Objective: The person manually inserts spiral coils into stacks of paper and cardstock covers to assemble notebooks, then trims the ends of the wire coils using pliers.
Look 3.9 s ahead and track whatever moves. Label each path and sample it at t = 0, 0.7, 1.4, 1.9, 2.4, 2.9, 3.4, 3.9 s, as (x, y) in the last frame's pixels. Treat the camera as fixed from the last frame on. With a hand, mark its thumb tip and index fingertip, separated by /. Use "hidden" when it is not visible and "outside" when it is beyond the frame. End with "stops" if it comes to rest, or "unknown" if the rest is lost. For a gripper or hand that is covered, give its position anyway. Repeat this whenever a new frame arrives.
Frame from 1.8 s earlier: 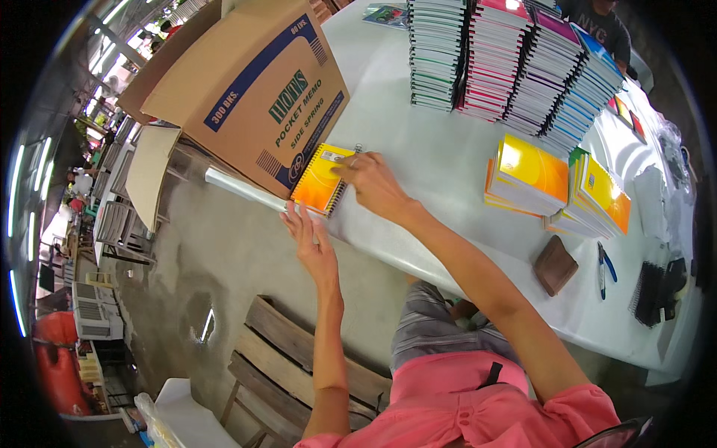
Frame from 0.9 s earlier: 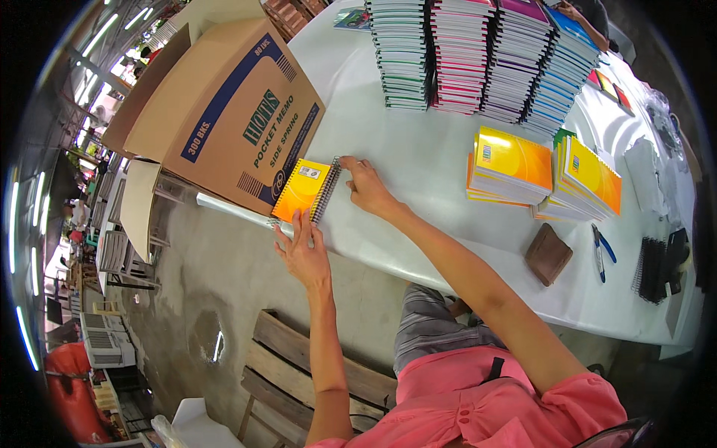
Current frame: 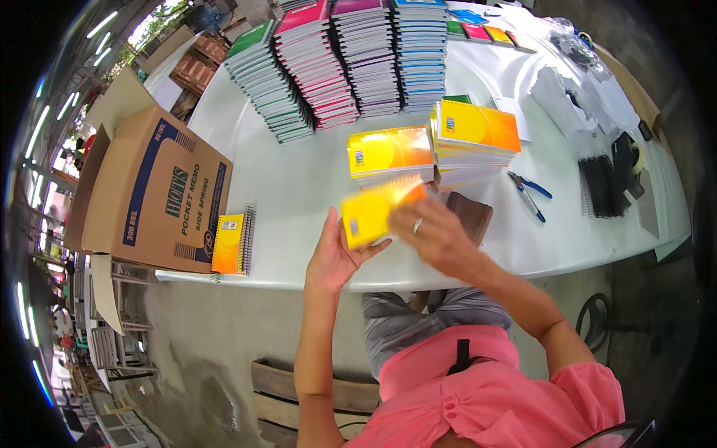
yellow-orange notebook: (381, 211) (397, 251) (391, 255) (396, 248) (395, 250) stops
black spiral coil: hidden hidden (579, 172) (501, 229) (467, 232) (453, 251) (461, 253) (456, 257)
brown rectangular pad: (469, 218) (469, 218) (469, 218) (469, 218) (469, 218) (469, 218) (467, 210) (445, 238)
left hand: (339, 212)/(365, 205) (432, 253)/(426, 204) (417, 245)/(418, 208) (420, 245)/(423, 209) (424, 244)/(425, 209) (437, 252)/(442, 215) (420, 257)/(426, 215) (419, 263)/(409, 204)
right hand: (411, 238)/(397, 221) (421, 257)/(424, 242) (577, 169)/(579, 168) (473, 240)/(471, 224) (445, 242)/(439, 231) (448, 257)/(447, 249) (470, 231)/(466, 207) (462, 241)/(441, 234)

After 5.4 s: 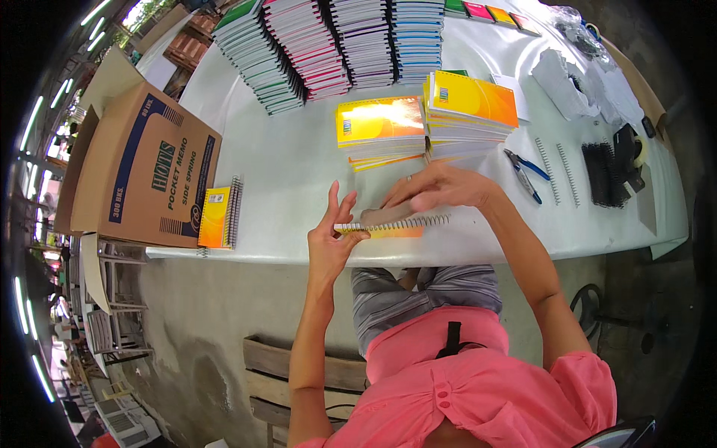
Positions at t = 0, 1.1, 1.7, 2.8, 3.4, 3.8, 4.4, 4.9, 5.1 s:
yellow-orange notebook: (379, 230) (368, 209) (372, 210) (214, 214) stops
yellow-orange notebook: (380, 120) (380, 120) (380, 120) (380, 120) (376, 122) (370, 122) (367, 171) (319, 138) (337, 126)
black spiral coil: (394, 225) (382, 209) (384, 210) (230, 208) stops
brown rectangular pad: (390, 212) (444, 194) stops
blue-handled pliers: (525, 172) (468, 203) (411, 256) (498, 179) (505, 173) (521, 176) stops
left hand: (370, 235)/(333, 182) (381, 240)/(362, 208) (382, 244)/(367, 208) (233, 236)/(217, 214) (378, 150)/(383, 115) (362, 148)/(373, 120) (355, 197)/(381, 163) (298, 162)/(306, 124) (310, 147)/(319, 109)
right hand: (412, 200)/(392, 199) (469, 224)/(462, 198) (416, 266)/(402, 259) (495, 194)/(494, 171) (506, 196)/(507, 173) (431, 180)/(413, 183) (394, 167)/(390, 173) (372, 94)/(379, 107) (377, 102)/(374, 95)

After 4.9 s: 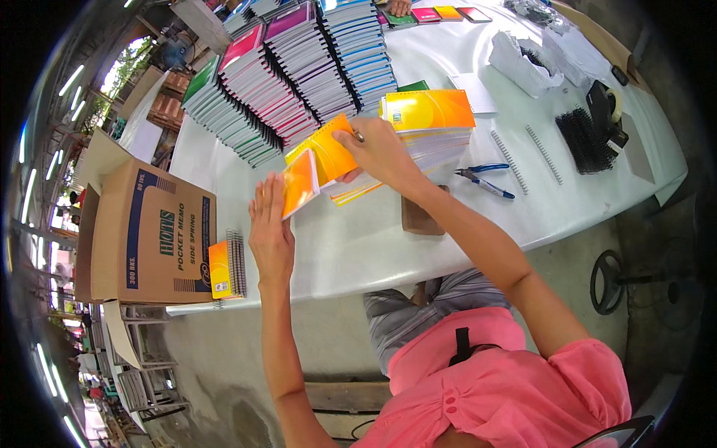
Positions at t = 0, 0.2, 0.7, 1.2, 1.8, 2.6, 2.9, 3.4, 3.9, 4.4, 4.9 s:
yellow-orange notebook: (296, 185) (310, 169) (356, 221) (376, 258) (376, 261) (376, 262) (380, 271) (379, 255) (375, 252) (373, 254) (375, 260)
black spiral coil: (510, 162) (510, 162) (510, 162) (510, 162) (489, 176) (457, 234) (430, 254) (445, 237) (435, 237) (433, 240) (433, 249)
brown rectangular pad: (423, 213) (423, 213) (423, 213) (423, 213) (423, 213) (423, 213) (420, 209) (424, 224) (425, 221) (408, 228) (413, 227)
left hand: (283, 210)/(281, 175) (291, 194)/(290, 158) (353, 257)/(346, 213) (408, 263)/(377, 213) (407, 250)/(396, 211) (415, 255)/(412, 218) (416, 273)/(416, 240) (401, 261)/(381, 214) (401, 254)/(375, 204) (388, 253)/(370, 207) (384, 267)/(377, 222)
right hand: (332, 134)/(343, 143) (341, 138)/(337, 132) (382, 217)/(381, 205) (399, 264)/(394, 251) (466, 185)/(461, 176) (420, 251)/(419, 234) (432, 243)/(429, 224) (438, 218)/(423, 220) (452, 208)/(420, 222) (423, 213)/(407, 218) (436, 224)/(412, 224)

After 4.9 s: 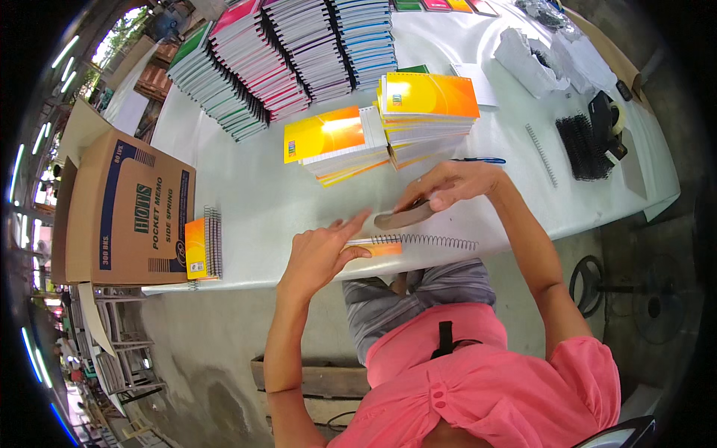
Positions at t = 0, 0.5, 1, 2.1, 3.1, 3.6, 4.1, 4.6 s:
yellow-orange notebook: (361, 246) (362, 244) (361, 242) (369, 239) (362, 247) (290, 243) stops
black spiral coil: (423, 240) (410, 235) (384, 239) (369, 238) (365, 238) (300, 242) (307, 236) (305, 235)
brown rectangular pad: (404, 215) (386, 229) (374, 221) (385, 206) (345, 210) stops
blue-handled pliers: (481, 162) (481, 162) (481, 162) (481, 162) (485, 160) (363, 267) (335, 271) (334, 270)
left hand: (370, 255)/(366, 207) (370, 253)/(355, 195) (359, 247)/(317, 192) (358, 246)/(333, 197) (337, 246)/(342, 217) (313, 260)/(292, 235) (310, 271)/(291, 238) (305, 274)/(290, 235)
right hand: (431, 214)/(403, 211) (413, 232)/(387, 224) (388, 225)/(373, 214) (401, 215)/(389, 197) (476, 167)/(482, 146) (364, 273)/(364, 250) (336, 283)/(333, 259) (335, 280)/(334, 258)

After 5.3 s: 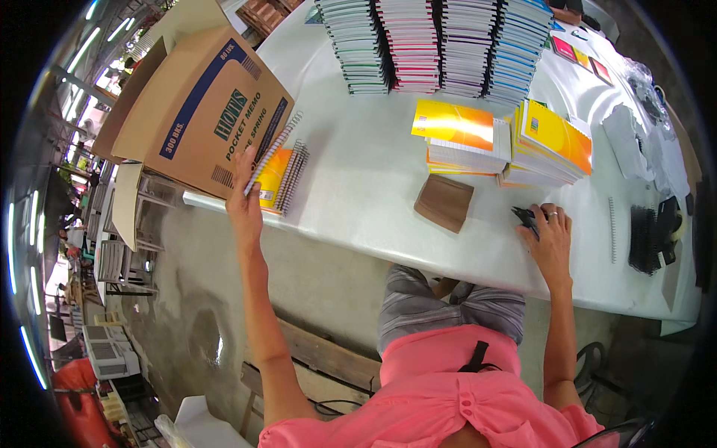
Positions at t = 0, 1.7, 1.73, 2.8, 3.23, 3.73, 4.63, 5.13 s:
yellow-orange notebook: (267, 159) (271, 177) stops
yellow-orange notebook: (457, 124) (451, 125) (451, 126) (464, 243) (445, 242) (444, 241) (443, 232) (439, 244)
black spiral coil: (273, 151) (290, 177) stops
black spiral coil: (613, 230) (613, 230) (613, 230) (613, 230) (614, 231) (521, 244) (513, 239) (502, 259)
brown rectangular pad: (444, 203) (460, 204) (460, 204) (466, 203) stops
blue-handled pliers: (529, 221) (569, 228) stops
left hand: (261, 181)/(257, 149) (468, 162)/(479, 124) (466, 162)/(477, 127) (484, 265)/(487, 203) (463, 255)/(487, 231) (461, 245)/(481, 212) (463, 230)/(480, 197) (460, 263)/(483, 232)
right hand: (525, 226)/(536, 207) (475, 248)/(463, 234) (479, 248)/(469, 234) (465, 253)/(475, 238) (609, 212)/(614, 208) (499, 245)/(497, 234) (494, 240)/(495, 230) (492, 228)/(491, 216)

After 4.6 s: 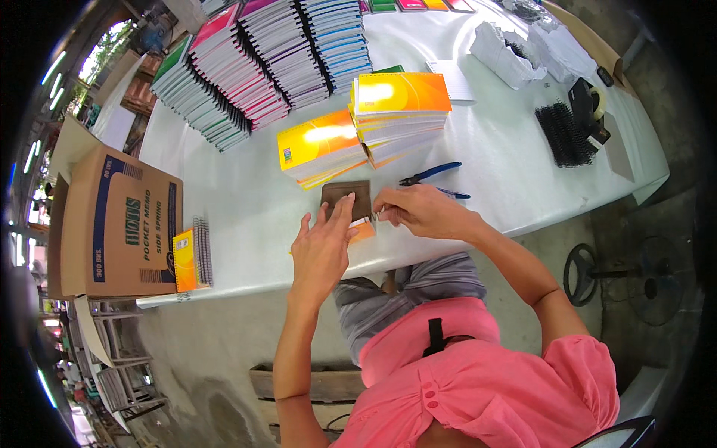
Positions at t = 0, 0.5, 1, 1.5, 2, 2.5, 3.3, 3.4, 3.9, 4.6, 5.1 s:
yellow-orange notebook: (336, 240) (339, 252) (340, 258) (341, 240) (334, 242) (333, 236) (332, 233) (335, 232) (339, 232) (310, 231) (319, 234)
black spiral coil: (403, 213) (404, 236) (394, 260) (406, 220) (403, 231) (384, 225) (358, 230) (359, 228) (347, 228) (319, 229) (336, 229)
brown rectangular pad: (346, 199) (346, 199) (359, 202) (373, 214) (376, 212) (369, 207) (345, 213) (347, 204) (330, 215) (380, 201) (380, 201)
blue-handled pliers: (435, 180) (435, 180) (435, 180) (435, 180) (435, 180) (435, 180) (435, 180) (435, 180) (435, 180) (424, 181) (370, 254)
left hand: (353, 229)/(352, 192) (367, 259)/(374, 220) (349, 267)/(355, 231) (352, 244)/(334, 198) (342, 251)/(340, 213) (350, 243)/(333, 193) (332, 236)/(273, 193) (331, 236)/(274, 195) (327, 237)/(277, 196) (324, 252)/(300, 223) (342, 255)/(321, 225)
right hand: (387, 223)/(382, 213) (383, 211)/(375, 201) (378, 229)/(375, 202) (388, 222)/(362, 214) (391, 218)/(368, 213) (382, 210)/(360, 205) (355, 205)/(336, 205) (350, 205)/(336, 204) (332, 204)/(320, 205) (421, 210)/(419, 173) (387, 273)/(371, 248)

